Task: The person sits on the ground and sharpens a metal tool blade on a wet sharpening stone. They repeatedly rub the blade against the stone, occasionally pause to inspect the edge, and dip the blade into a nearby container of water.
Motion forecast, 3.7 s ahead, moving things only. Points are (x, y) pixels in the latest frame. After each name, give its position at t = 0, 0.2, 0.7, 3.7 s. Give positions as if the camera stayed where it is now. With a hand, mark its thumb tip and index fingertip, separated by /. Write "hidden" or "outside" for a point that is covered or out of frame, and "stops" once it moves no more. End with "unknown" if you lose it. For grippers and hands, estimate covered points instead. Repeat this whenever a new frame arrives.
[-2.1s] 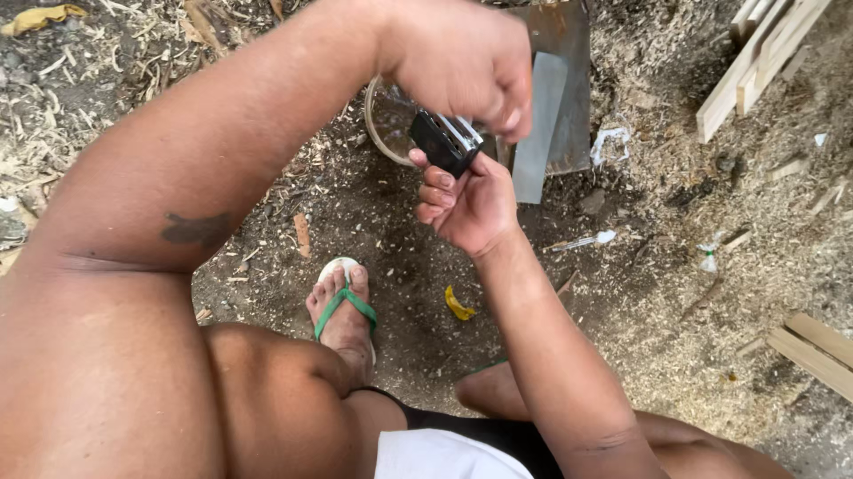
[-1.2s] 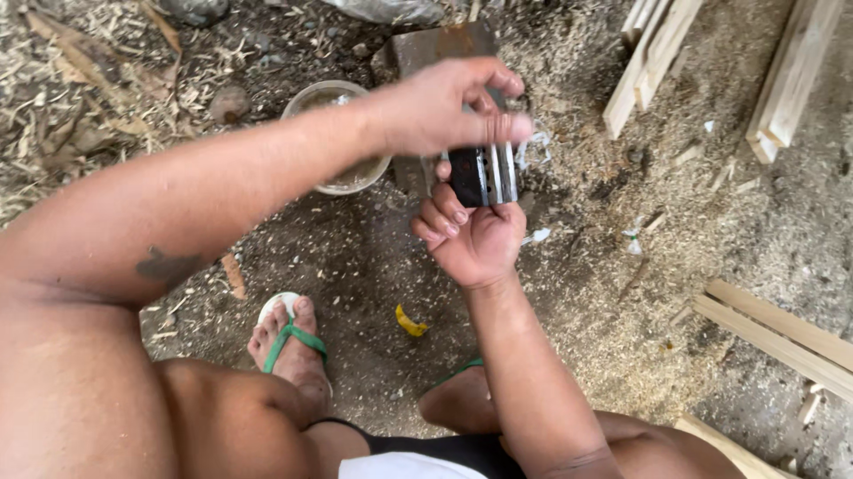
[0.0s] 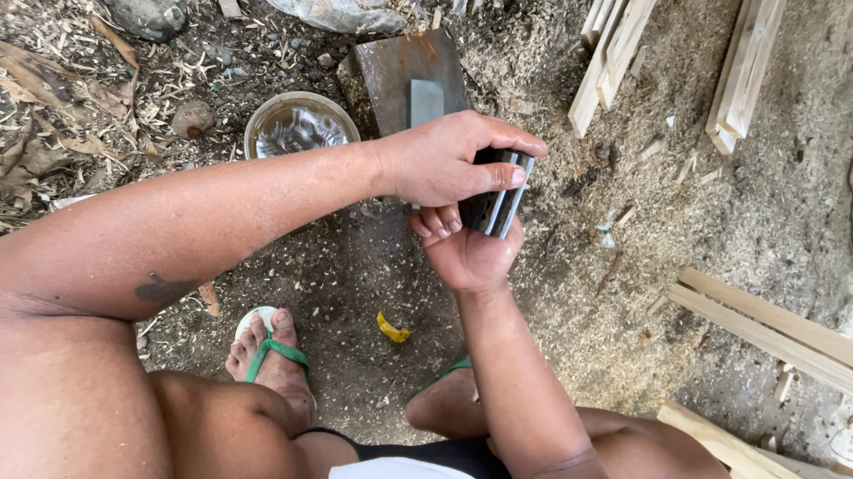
black metal plane blade assembly: (497, 193) (498, 193) (510, 183) (436, 144)
left hand: (517, 172)/(546, 148) (518, 183)/(544, 147) (538, 210)/(541, 150) (378, 81)/(374, 80)
right hand: (505, 184)/(464, 194) (507, 184)/(464, 195) (514, 185)/(478, 170) (425, 152)/(455, 123)

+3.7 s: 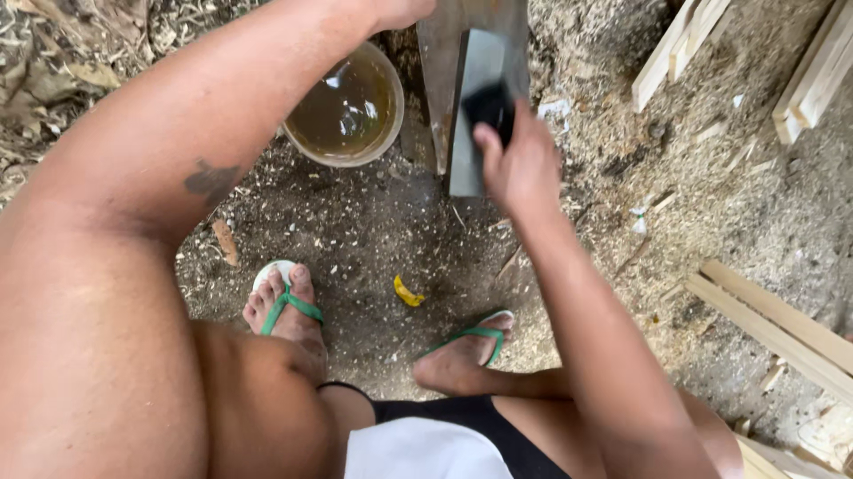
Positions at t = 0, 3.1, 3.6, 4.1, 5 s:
black metal plane blade assembly: (489, 112) (491, 72) (509, 55) (498, 16) (491, 30)
right hand: (476, 122)/(515, 89) (485, 89)/(511, 65) (489, 64)/(515, 41) (488, 44)/(531, 2) (481, 64)/(513, 20)

